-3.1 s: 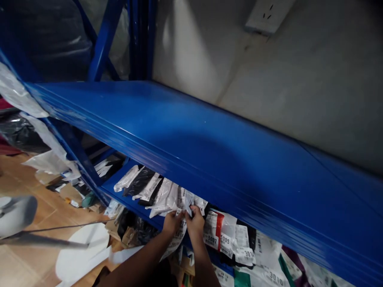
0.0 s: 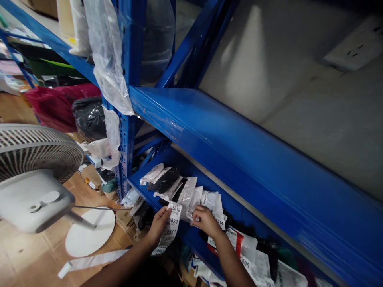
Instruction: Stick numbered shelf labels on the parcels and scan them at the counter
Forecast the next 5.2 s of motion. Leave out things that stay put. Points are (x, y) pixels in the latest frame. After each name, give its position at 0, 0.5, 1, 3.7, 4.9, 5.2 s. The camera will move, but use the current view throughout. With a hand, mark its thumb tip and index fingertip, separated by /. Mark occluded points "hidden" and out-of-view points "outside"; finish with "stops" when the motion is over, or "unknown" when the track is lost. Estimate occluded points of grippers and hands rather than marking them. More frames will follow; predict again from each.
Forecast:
strip of numbered labels: (171, 223) (181, 224) (180, 224) (164, 234) (161, 222) (150, 216)
left hand: (173, 207)/(173, 213) (184, 209)/(180, 217) (181, 206)/(181, 215) (172, 207)/(167, 219) (168, 201)/(163, 211) (157, 209)/(156, 211)
right hand: (191, 225)/(195, 223) (184, 208)/(181, 206) (187, 206)/(184, 204) (176, 203)/(174, 203) (171, 198)/(168, 198) (174, 199)/(170, 192)

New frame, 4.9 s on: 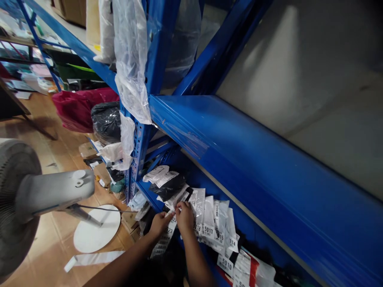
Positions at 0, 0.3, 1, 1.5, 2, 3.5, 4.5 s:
strip of numbered labels: (167, 234) (157, 227) (157, 220) (170, 223) (170, 221) (152, 211) (146, 196)
left hand: (176, 212)/(169, 221) (164, 220)/(163, 221) (166, 205)/(166, 206) (175, 207)/(173, 214) (173, 203)/(169, 213) (160, 192)/(153, 200) (155, 178)/(158, 181)
right hand: (179, 208)/(175, 207) (182, 209)/(178, 201) (174, 197)/(179, 194) (179, 205)/(181, 200) (175, 204)/(175, 206) (162, 194)/(160, 195) (167, 193)/(169, 189)

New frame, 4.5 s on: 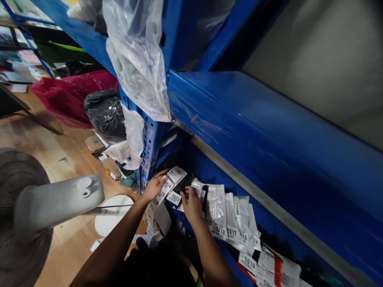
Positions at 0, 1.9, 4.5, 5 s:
right hand: (183, 192)/(183, 187) (143, 260)/(140, 256) unknown

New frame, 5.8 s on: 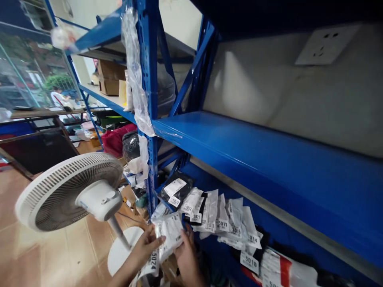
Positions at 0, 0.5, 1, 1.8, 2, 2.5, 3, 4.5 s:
strip of numbered labels: (151, 264) (158, 204) (162, 200) (160, 214) (158, 212) (164, 202) (161, 204) outside
small white parcel 5024: (169, 234) (178, 177) (177, 182) (183, 192) (181, 190) (177, 191) stops
black parcel 5023: (177, 190) (177, 190) (181, 191) (193, 194) (192, 189) (192, 192) stops
left hand: (166, 235)/(167, 230) (171, 177)/(171, 175) (176, 183)/(174, 180) (179, 188)/(177, 184) (173, 186)/(172, 189) (166, 188)/(169, 194) (164, 191)/(163, 200) outside

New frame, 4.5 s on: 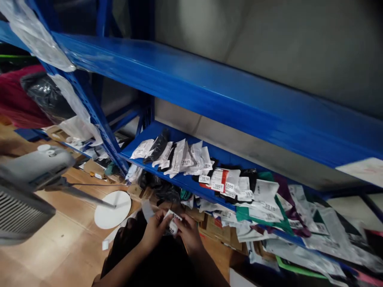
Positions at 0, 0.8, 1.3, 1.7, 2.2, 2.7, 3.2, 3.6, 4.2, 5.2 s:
strip of numbered labels: (172, 222) (168, 213) (158, 202) (157, 198) (159, 198) (171, 215) (166, 211) (172, 206) (163, 197) (168, 196)
green parcel: hidden hidden (179, 198) (176, 198) (188, 194) stops
left hand: (172, 214)/(170, 222) (168, 188)/(168, 188) (160, 184)/(162, 188) (158, 183)/(157, 188) (157, 186)/(156, 192) (176, 207)/(177, 200) (166, 204)/(167, 203) (171, 198)/(172, 205) (161, 190)/(164, 191) (167, 190)/(167, 193)
right hand: (174, 219)/(174, 219) (182, 197)/(181, 197) (185, 194)/(185, 190) (183, 197)/(181, 194) (174, 195)/(177, 192) (182, 207)/(178, 210) (168, 202)/(169, 199) (175, 196)/(174, 197) (170, 189)/(166, 187) (170, 184)/(171, 181)

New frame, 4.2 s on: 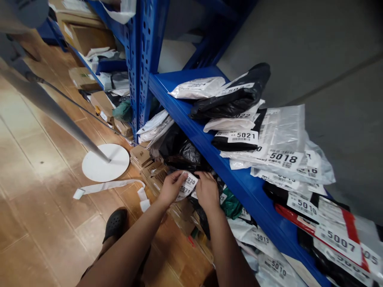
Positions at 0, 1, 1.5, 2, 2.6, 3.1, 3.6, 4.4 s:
strip of numbered labels: (186, 187) (190, 186) (175, 170) (167, 177) (175, 174) (182, 172) (186, 175) (174, 181)
left hand: (190, 174)/(191, 177) (194, 177)/(190, 182) (175, 166)/(179, 162) (167, 173)/(168, 176) unknown
right hand: (201, 179)/(193, 173) (198, 169)/(201, 167) (188, 165)/(179, 157) (180, 168)/(186, 159) (199, 170)/(195, 161) (188, 157)/(188, 150) (193, 157)/(194, 148) (187, 163)/(186, 156)

